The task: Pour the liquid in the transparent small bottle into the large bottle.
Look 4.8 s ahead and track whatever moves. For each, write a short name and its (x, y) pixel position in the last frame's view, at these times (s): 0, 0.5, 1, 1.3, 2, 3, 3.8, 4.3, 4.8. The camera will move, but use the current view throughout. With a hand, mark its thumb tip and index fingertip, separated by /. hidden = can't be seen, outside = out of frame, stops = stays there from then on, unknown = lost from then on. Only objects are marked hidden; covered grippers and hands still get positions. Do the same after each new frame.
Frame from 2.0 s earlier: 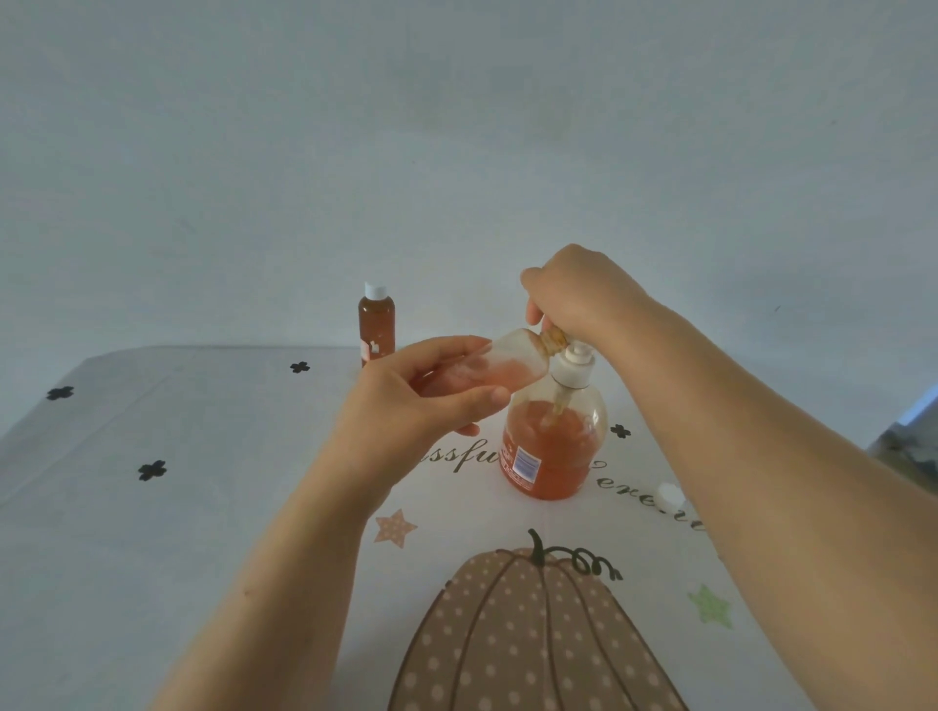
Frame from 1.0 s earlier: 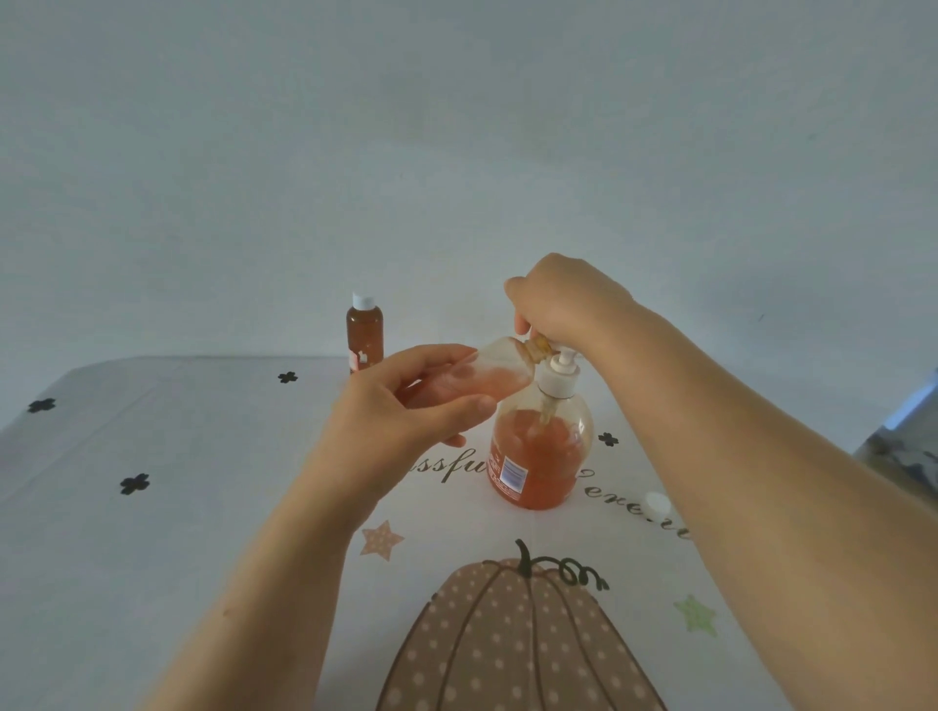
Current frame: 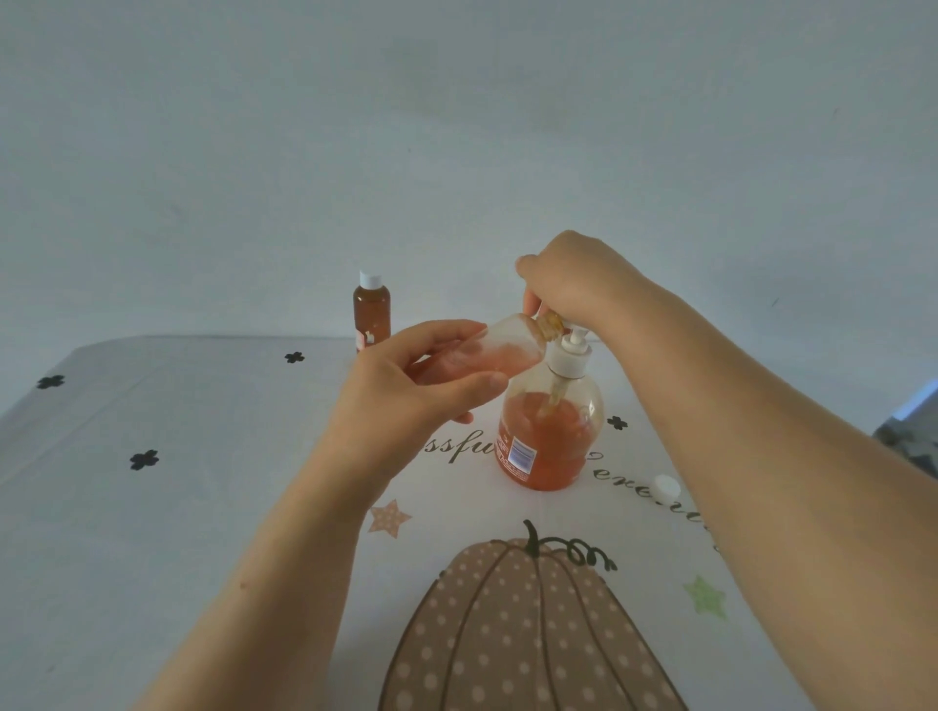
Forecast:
right hand: (536, 276)/(525, 305) (535, 287)/(520, 319) (537, 276)/(524, 312) (535, 290)/(520, 321) (532, 291)/(518, 326) (512, 266)/(521, 315) (516, 271)/(521, 322) (533, 258)/(535, 299) (525, 278)/(522, 319)

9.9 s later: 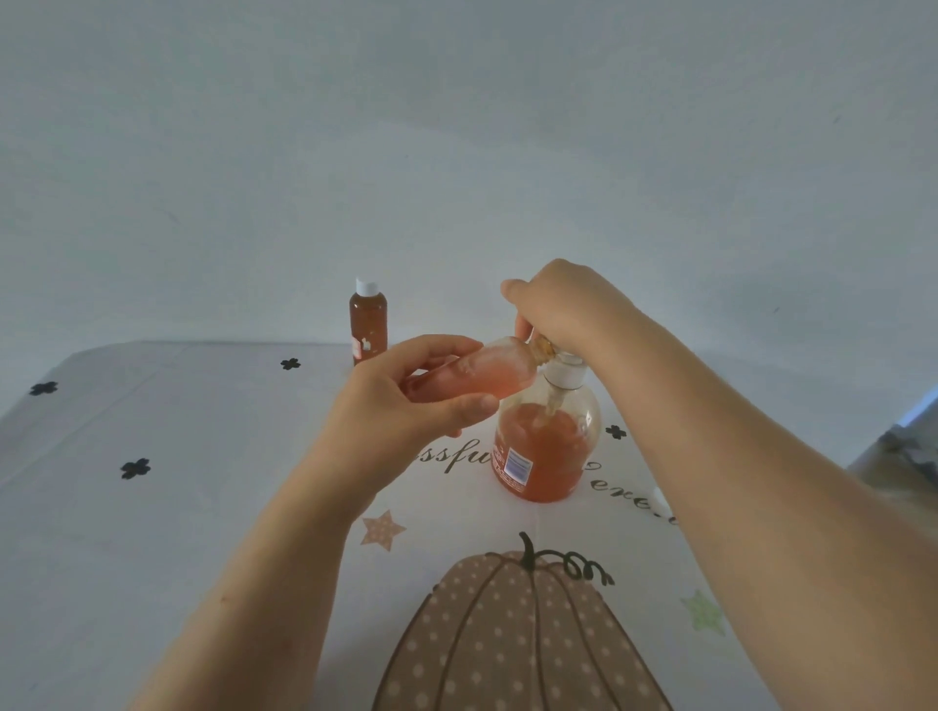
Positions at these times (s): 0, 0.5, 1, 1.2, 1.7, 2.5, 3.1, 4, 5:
right hand: (517, 286)/(516, 330) (521, 268)/(523, 309) (520, 285)/(517, 329) (518, 273)/(518, 324) (514, 287)/(515, 334) (516, 284)/(517, 330) (522, 271)/(522, 318) (522, 279)/(519, 321) (525, 289)/(520, 328)

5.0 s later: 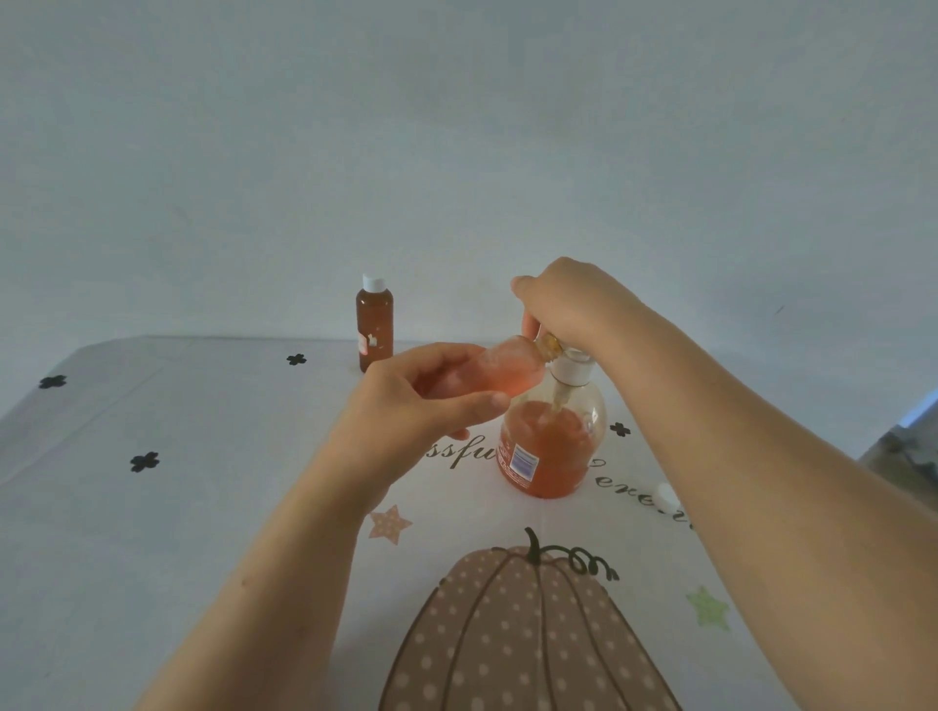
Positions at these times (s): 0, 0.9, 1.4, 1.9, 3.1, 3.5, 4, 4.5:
small transparent bottle: (485, 372) (487, 377) (495, 369) (494, 374) (499, 372) (496, 377) (510, 384) (482, 380)
left hand: (504, 403)/(492, 357) (510, 405)/(499, 359) (516, 398)/(501, 349) (513, 403)/(507, 358) (517, 403)/(507, 353) (513, 407)/(510, 360) (524, 415)/(516, 369) (499, 418)/(483, 372)
right hand: (532, 287)/(526, 326) (525, 286)/(523, 333) (532, 273)/(530, 314) (540, 285)/(529, 320) (540, 280)/(531, 317) (538, 293)/(527, 324) (547, 269)/(529, 312) (613, 248)/(591, 261)

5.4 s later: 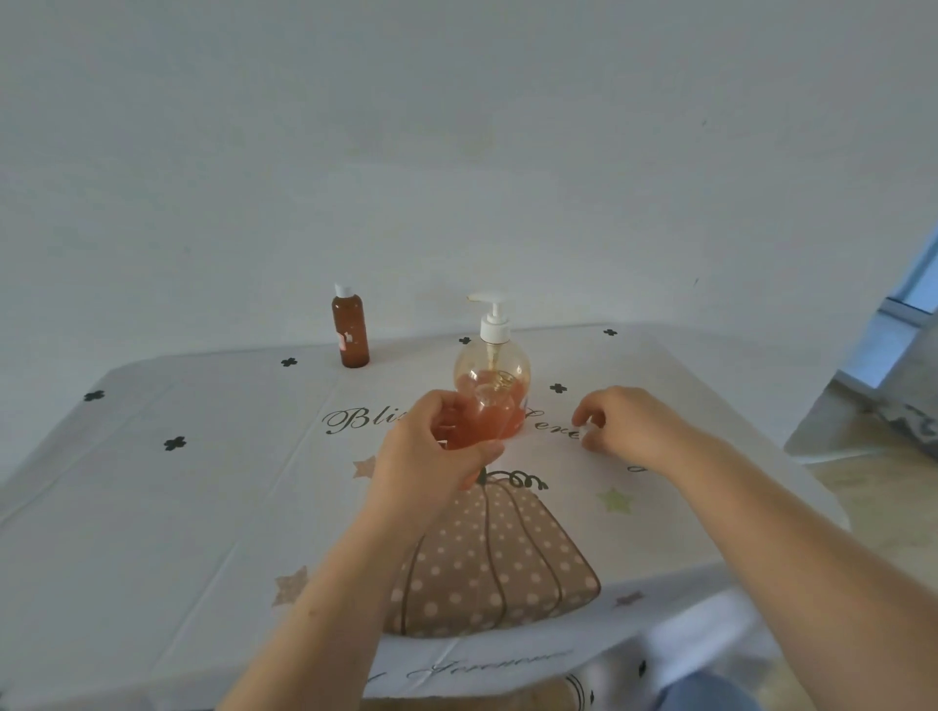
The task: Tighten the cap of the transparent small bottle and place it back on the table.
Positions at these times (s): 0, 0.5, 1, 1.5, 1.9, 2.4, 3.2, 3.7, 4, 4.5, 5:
small transparent bottle: (478, 415) (479, 410) (473, 411) (471, 411) (464, 408) (445, 404) (345, 373) (293, 347) (300, 341) (310, 327) (310, 326)
small white bottle cap: (589, 432) (526, 359) (511, 385) (510, 383) (502, 381) (478, 373) (343, 322) (282, 299) (287, 301) (301, 288) (302, 288)
left hand: (502, 445)/(477, 408) (495, 440)/(472, 394) (489, 442)/(472, 389) (487, 438)/(469, 381) (481, 437)/(467, 382) (465, 426)/(459, 398) (361, 390)/(349, 356) (294, 341)/(288, 329) (300, 335)/(298, 326) (308, 324)/(303, 309) (309, 328)/(287, 303)
right hand: (586, 433)/(575, 419) (532, 371)/(515, 350) (496, 376)/(511, 390) (487, 367)/(511, 395) (481, 360)/(498, 396) (459, 352)/(485, 395) (348, 315)/(373, 349) (343, 325)/(372, 306) (340, 337)/(362, 314) (336, 339)/(363, 322) (350, 340)/(374, 318)

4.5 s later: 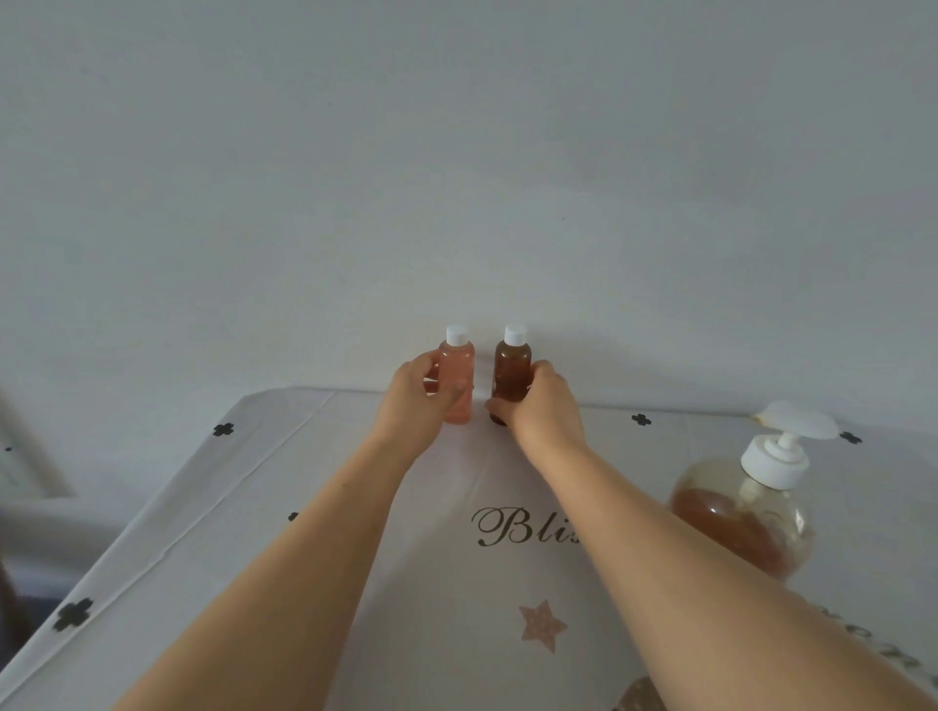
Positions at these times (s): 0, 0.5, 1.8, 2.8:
large clear pump bottle: (742, 516) (742, 516) (732, 527) (616, 403)
left hand: (460, 380)/(453, 357) (459, 386)/(436, 347) (733, 591)/(694, 528) (596, 434)/(592, 404)
right hand: (487, 401)/(518, 381) (505, 405)/(533, 378) (759, 568)/(755, 519) (633, 432)/(653, 404)

